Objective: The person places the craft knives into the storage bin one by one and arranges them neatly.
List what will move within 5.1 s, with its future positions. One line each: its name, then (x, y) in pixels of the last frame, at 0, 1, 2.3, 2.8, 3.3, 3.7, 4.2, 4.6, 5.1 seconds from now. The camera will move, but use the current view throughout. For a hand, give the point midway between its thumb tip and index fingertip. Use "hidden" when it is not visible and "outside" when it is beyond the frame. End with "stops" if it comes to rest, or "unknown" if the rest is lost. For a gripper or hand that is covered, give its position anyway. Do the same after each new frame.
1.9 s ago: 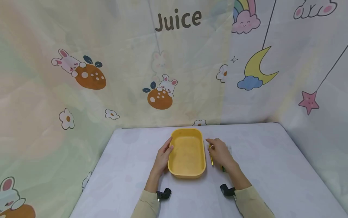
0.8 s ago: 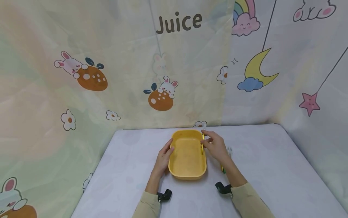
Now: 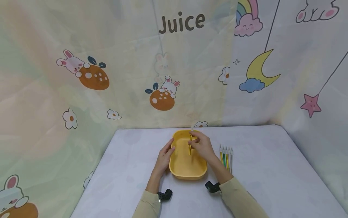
yellow craft knife: (191, 142) (182, 145) (184, 152) (183, 154) (182, 154) (181, 155) (178, 155) stops
right hand: (190, 138) (181, 141) (181, 151) (181, 153) (180, 154) (180, 154) (180, 152) (180, 145) (181, 137)

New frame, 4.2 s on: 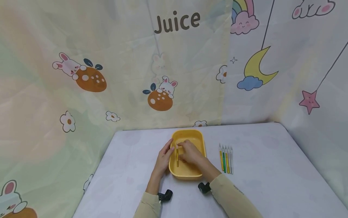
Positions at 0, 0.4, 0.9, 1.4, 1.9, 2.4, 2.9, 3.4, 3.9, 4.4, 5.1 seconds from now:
right hand: (179, 152) (179, 145) (180, 137) (185, 133) (196, 133) (200, 133) (206, 134) (213, 133) (216, 133) (219, 133) (222, 137)

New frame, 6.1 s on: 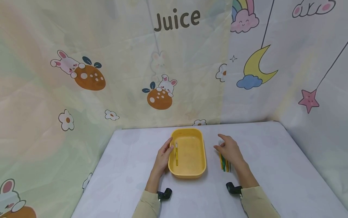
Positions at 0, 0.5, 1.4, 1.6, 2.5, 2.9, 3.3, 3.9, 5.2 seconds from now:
gold craft knife: (221, 159) (219, 159) (215, 159) (215, 160) (214, 160) (214, 158) (214, 157) (213, 148) (198, 145)
right hand: (218, 141) (216, 143) (212, 148) (212, 148) (211, 149) (211, 147) (211, 146) (214, 137) (199, 136)

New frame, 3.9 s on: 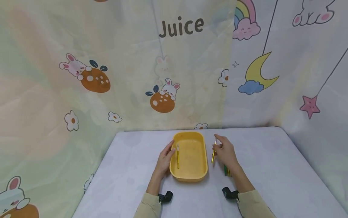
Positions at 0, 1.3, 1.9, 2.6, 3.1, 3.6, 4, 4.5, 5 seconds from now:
gold craft knife: (214, 151) (200, 147) (193, 149) (186, 149) (183, 150) (184, 153) (184, 153) stops
right hand: (216, 140) (201, 139) (193, 141) (185, 142) (182, 143) (184, 145) (184, 146) (184, 148) (183, 150)

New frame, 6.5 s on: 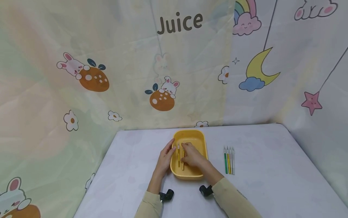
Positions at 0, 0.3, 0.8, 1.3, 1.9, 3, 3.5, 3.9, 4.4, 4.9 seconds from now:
right hand: (182, 152) (181, 153) (181, 153) (180, 155) (180, 147) (183, 143) (189, 141) unknown

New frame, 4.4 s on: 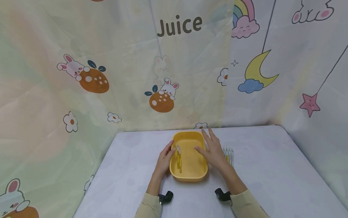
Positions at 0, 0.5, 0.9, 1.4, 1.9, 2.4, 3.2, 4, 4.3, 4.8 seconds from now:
green craft knife: (225, 156) (225, 156) (225, 156) (225, 156) (225, 156) (225, 156) (225, 156) (221, 164) stops
right hand: (200, 139) (209, 135) (213, 135) (219, 134) (221, 137) (222, 141) (220, 144) (220, 146) (219, 148) (217, 151)

